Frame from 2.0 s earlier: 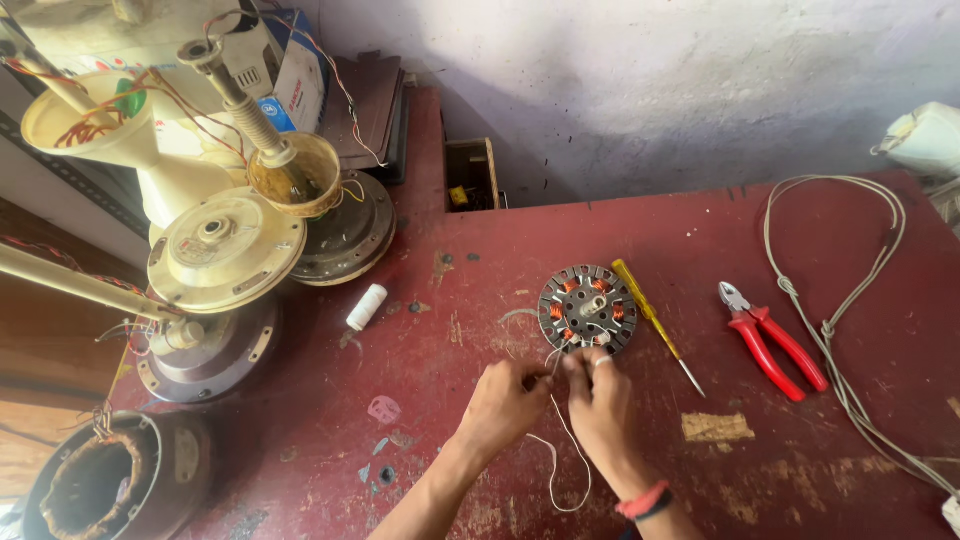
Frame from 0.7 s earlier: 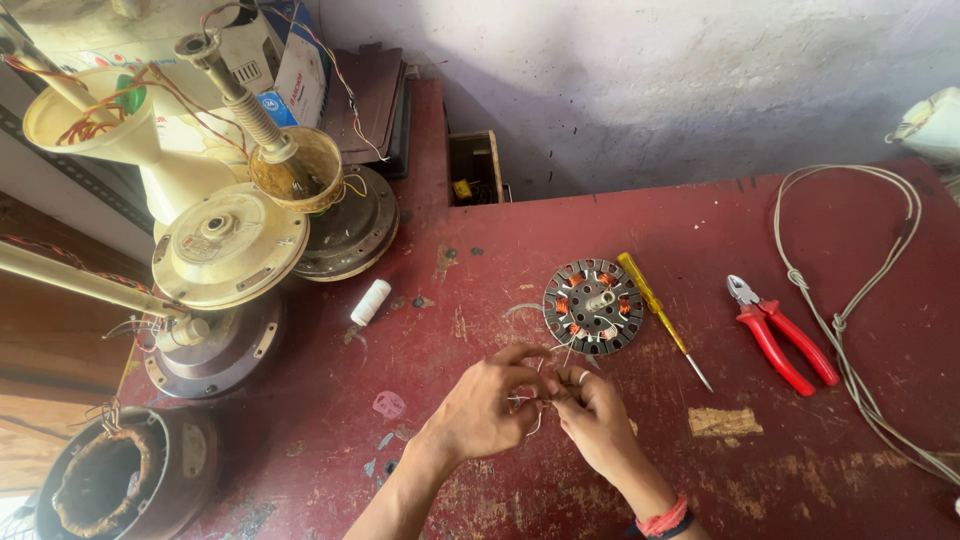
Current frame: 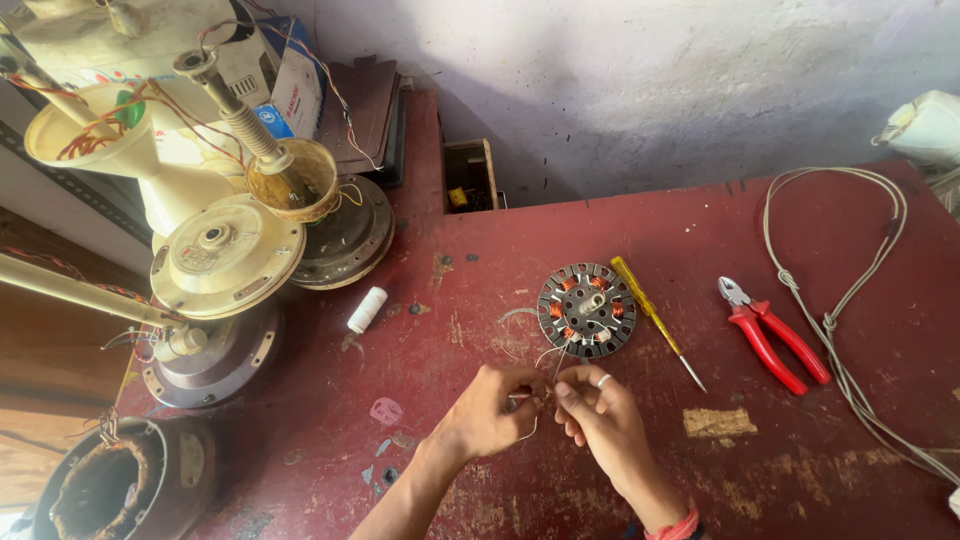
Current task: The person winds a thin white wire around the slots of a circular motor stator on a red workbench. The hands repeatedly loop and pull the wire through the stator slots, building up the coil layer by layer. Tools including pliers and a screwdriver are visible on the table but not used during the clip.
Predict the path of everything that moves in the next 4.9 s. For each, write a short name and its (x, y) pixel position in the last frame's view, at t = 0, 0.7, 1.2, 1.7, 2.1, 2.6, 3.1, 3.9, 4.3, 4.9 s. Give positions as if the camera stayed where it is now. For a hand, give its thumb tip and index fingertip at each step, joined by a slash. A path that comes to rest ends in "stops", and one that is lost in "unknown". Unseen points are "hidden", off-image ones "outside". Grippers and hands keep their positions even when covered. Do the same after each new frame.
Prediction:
thin white wire: (537, 414) (538, 377) (539, 394) (551, 383) (539, 418) (530, 407) (504, 445) (446, 409) stops
left hand: (527, 408)/(542, 403) (526, 382)/(537, 388) (524, 383)/(523, 372) (549, 393)/(552, 410) (501, 486)/(511, 496) (503, 398)/(503, 403) (543, 371)/(552, 370) (525, 381)/(533, 364) (521, 380)/(531, 357) (523, 390)/(535, 363)
right hand: (561, 391)/(559, 390) (559, 367)/(548, 381) (568, 425)/(560, 433) (497, 539)/outside (566, 390)/(546, 394) (530, 424)/(522, 429) (498, 477)/(497, 485) (563, 343)/(563, 322) (557, 337)/(562, 320) (553, 333)/(557, 320)

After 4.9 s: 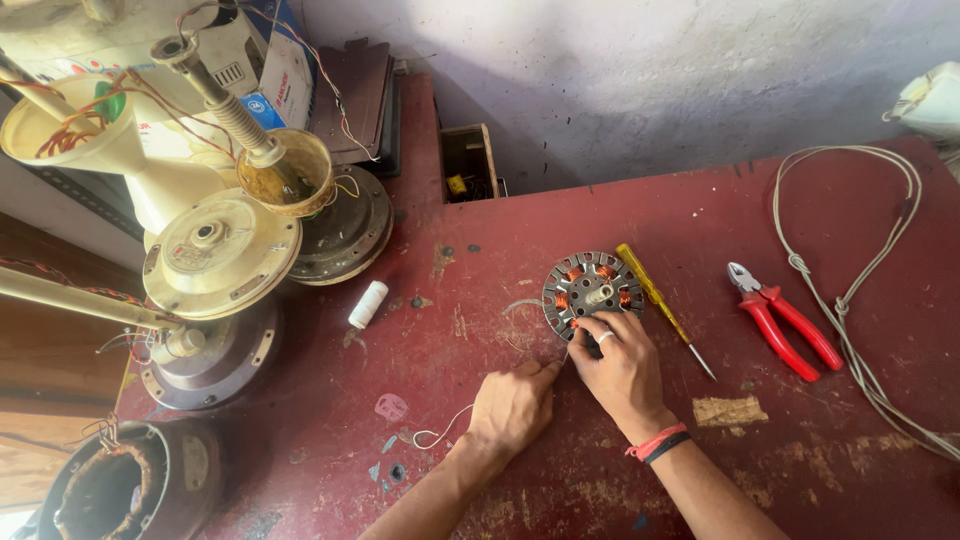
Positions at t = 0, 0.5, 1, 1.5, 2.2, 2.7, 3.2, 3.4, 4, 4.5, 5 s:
thin white wire: (462, 411) (464, 412) (463, 400) (452, 421) (447, 416) (445, 410) (437, 423) (440, 407) (418, 415) (475, 458) (458, 474)
left hand: (545, 390)/(557, 362) (550, 391)/(559, 367) (549, 375)/(559, 355) (536, 393)/(544, 373) (530, 387)/(539, 370) (525, 378)/(536, 369) (521, 386)/(526, 378) (523, 375)/(528, 364) (507, 383)/(509, 378) outside unknown
right hand: (577, 333)/(581, 320) (583, 335)/(591, 324) (580, 320)/(586, 314) (565, 347)/(570, 338) (563, 342)/(567, 336) (556, 334)/(564, 328) (561, 349)/(561, 338) (554, 332)/(559, 326) (536, 335)/(541, 330) (556, 361)/(553, 357) outside

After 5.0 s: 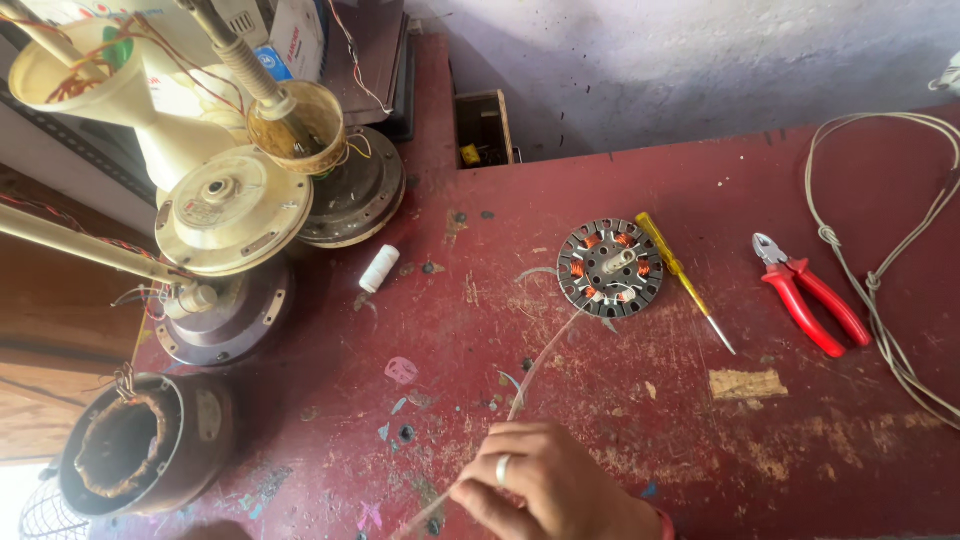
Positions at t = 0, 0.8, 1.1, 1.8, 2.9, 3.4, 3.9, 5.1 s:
thin white wire: (519, 396) (540, 411) (544, 427) (527, 422) (476, 337) (406, 323) (400, 329) (424, 315)
right hand: (460, 505)/(462, 492) (578, 437)/(579, 394) (581, 433)/(574, 409) (567, 430)/(568, 423) (579, 412)/(576, 378) (548, 354)/(553, 323) (555, 339)/(548, 333) (587, 318)/(576, 308)

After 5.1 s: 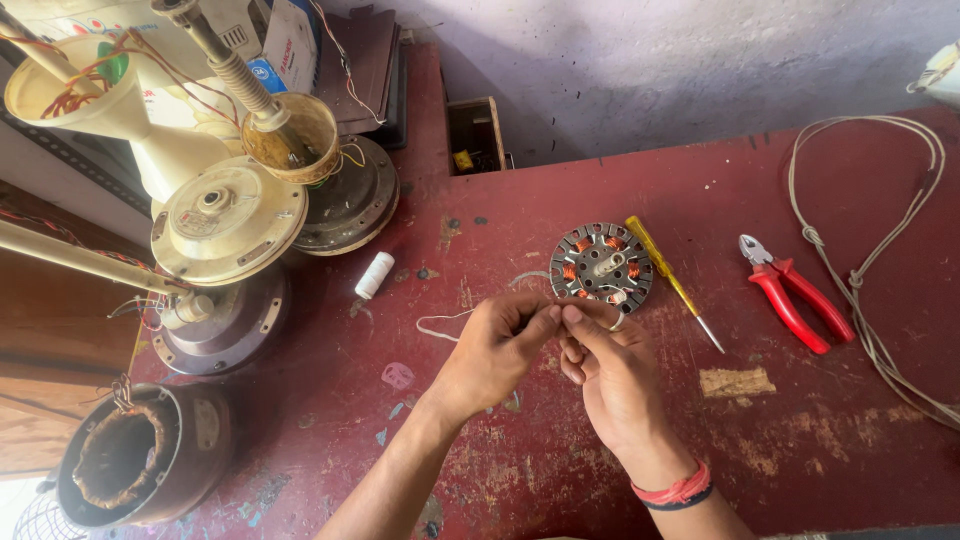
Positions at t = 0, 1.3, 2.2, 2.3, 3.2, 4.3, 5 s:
thin white wire: (422, 321) (440, 311) (493, 317) (515, 332) (624, 389) (618, 390) (574, 355)
left hand: (557, 311)/(564, 334) (535, 331)/(530, 360) (566, 402)/(563, 428) (527, 370)/(531, 389) (539, 324)/(550, 339) (554, 324)/(565, 338) (553, 315)/(566, 327)
right hand: (578, 321)/(568, 312) (580, 332)/(575, 333) (491, 449)/(487, 424) (494, 478)/(493, 463) (638, 505)/(653, 506) (628, 505)/(650, 507) (627, 345)/(643, 335)

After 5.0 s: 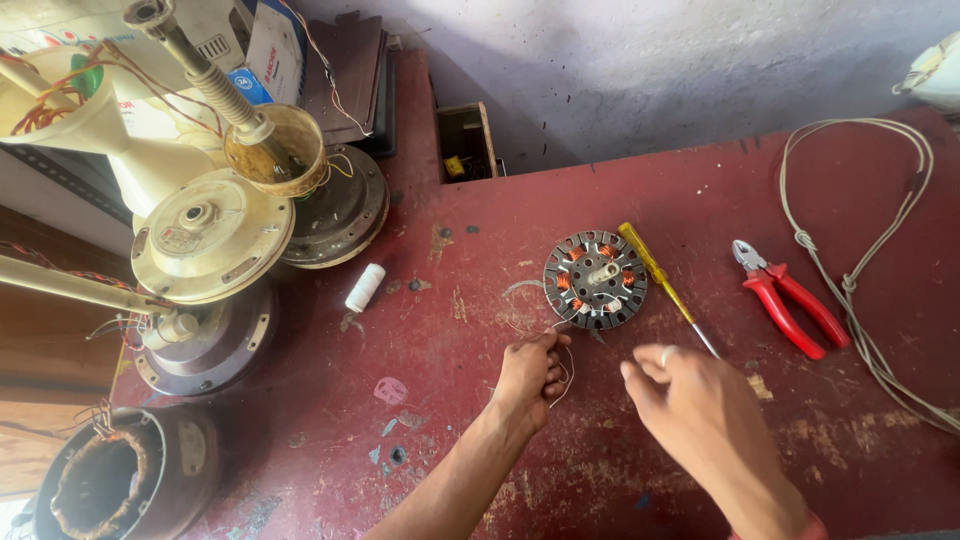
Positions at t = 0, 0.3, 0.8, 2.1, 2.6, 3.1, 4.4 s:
thin white wire: (571, 372) (573, 372) (570, 366) (559, 346) (555, 342) (550, 349) (546, 360)
left hand: (549, 331)/(562, 343) (549, 330)/(564, 345) (554, 325)/(566, 340) (557, 346)/(567, 334) (549, 335)/(560, 367) (527, 338)/(543, 362) (526, 367)/(538, 366)
right hand: (626, 364)/(642, 353) (598, 312)/(611, 301) (590, 287)/(602, 289) (581, 344)/(584, 338) (559, 373)/(557, 356) (562, 354)/(547, 349) (553, 390)/(553, 404)

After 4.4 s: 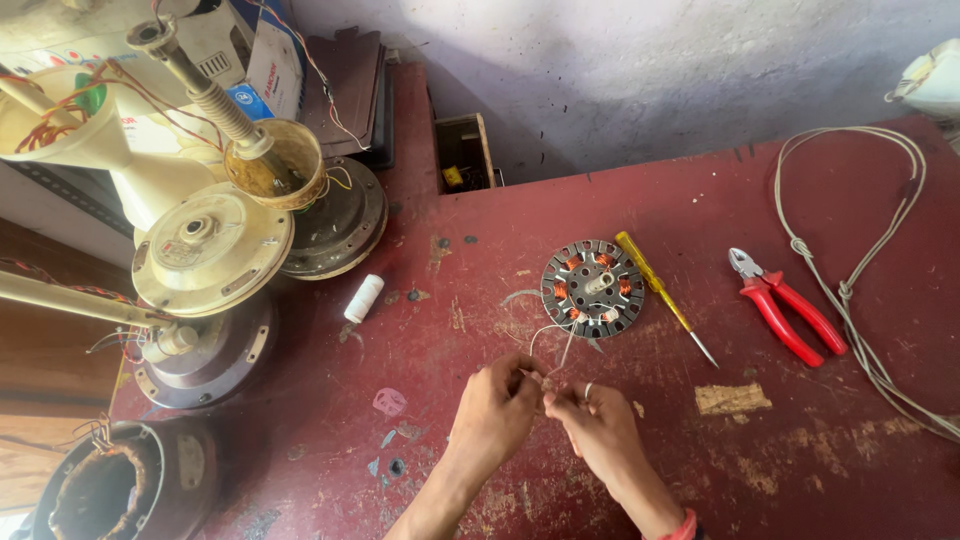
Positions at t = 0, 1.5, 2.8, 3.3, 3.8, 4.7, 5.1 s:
thin white wire: (546, 372) (539, 417) (528, 431) (503, 441) (500, 444) (570, 344) (569, 341)
left hand: (527, 380)/(539, 378) outside/(478, 539) (560, 356)/(565, 353) stops
right hand: (554, 402)/(554, 416) (563, 412)/(536, 402) (521, 478)/(531, 492) (583, 337)/(591, 317) (581, 338)/(588, 325) (583, 331)/(590, 321) (578, 331)/(585, 302)

